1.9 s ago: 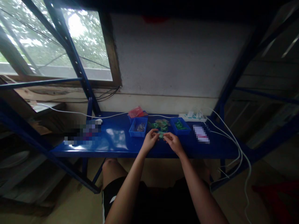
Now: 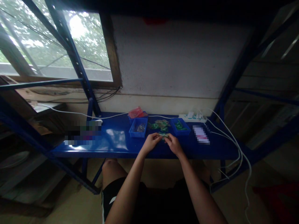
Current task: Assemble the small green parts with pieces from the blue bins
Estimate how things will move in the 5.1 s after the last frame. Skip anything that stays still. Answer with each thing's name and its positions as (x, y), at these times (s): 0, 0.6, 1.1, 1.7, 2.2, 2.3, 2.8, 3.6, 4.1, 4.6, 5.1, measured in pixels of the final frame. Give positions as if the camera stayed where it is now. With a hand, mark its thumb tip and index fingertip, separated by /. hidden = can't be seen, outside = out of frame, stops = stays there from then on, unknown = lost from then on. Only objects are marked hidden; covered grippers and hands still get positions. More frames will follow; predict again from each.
small clear bag of green parts: hidden hidden hidden hidden hidden hidden hidden (164, 129) (163, 132) (161, 133) (162, 137)
left hand: (163, 136)/(160, 140) (162, 136)/(159, 140) (160, 133)/(159, 132) (159, 133)/(158, 136) (159, 133)/(158, 135) (159, 133)/(158, 134) (159, 131)/(159, 132) (159, 133)/(159, 133) (158, 133)/(159, 133) (160, 135)/(159, 131) (162, 136)/(160, 133)
right hand: (164, 137)/(163, 138) (164, 136)/(164, 136) (166, 134)/(163, 133) (167, 138)/(164, 138) (166, 138)/(166, 138) (166, 137)/(166, 137) (167, 136)/(164, 135) (162, 138)/(161, 134) (163, 135)/(164, 134) (164, 129)/(163, 133) (163, 135)/(164, 135)

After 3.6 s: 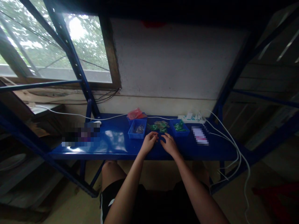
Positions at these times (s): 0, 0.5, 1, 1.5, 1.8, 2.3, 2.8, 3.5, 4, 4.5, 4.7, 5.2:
small clear bag of green parts: (163, 130) (162, 134) (160, 134) (161, 139) stops
right hand: (161, 139)/(160, 135) (162, 136)/(163, 135) (163, 131)/(162, 134) (162, 136)/(163, 136) stops

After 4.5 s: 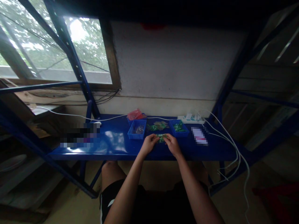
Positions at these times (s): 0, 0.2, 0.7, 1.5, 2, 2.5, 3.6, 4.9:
left hand: (160, 137)/(157, 140) (160, 137)/(158, 140) (160, 137)/(157, 140) (159, 137)/(158, 140) (159, 137)/(158, 140) (159, 136)/(157, 139) (158, 135)/(157, 133) (158, 136)/(156, 132)

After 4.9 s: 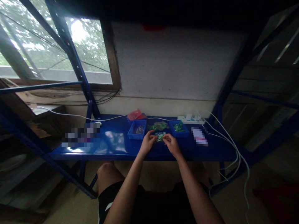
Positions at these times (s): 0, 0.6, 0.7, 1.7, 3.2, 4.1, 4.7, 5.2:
small clear bag of green parts: (160, 136) (163, 134) (172, 127) hidden hidden hidden hidden hidden
small clear bag of metal pieces: hidden hidden hidden hidden (165, 132) (159, 139) (161, 138) (162, 138)
left hand: (158, 136)/(156, 132) (157, 135)/(157, 134) (158, 135)/(158, 135) (156, 137)/(158, 136) (157, 134)/(156, 136) (159, 136)/(159, 137) (160, 138)/(159, 140) (160, 139)/(161, 142)
right hand: (163, 139)/(163, 138) (167, 135)/(165, 134) (169, 134)/(171, 127) (162, 128)/(160, 129) (166, 134)/(168, 129) (159, 139)/(159, 140) (160, 139)/(160, 141) (161, 140)/(162, 143)

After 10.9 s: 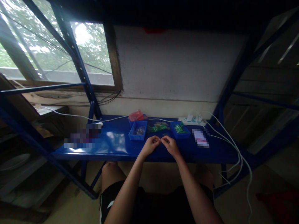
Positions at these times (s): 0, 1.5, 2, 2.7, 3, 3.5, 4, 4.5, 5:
small clear bag of metal pieces: (161, 139) (161, 138) (161, 138) (160, 138) (160, 139) (159, 137) (141, 129) hidden hidden
left hand: (162, 140)/(160, 141) (160, 138)/(159, 139) (159, 136)/(160, 137) (161, 139)/(159, 137) (161, 139)/(160, 138) (157, 136)/(157, 133) (150, 130)/(151, 130) (159, 136)/(160, 135) (154, 130)/(156, 131)

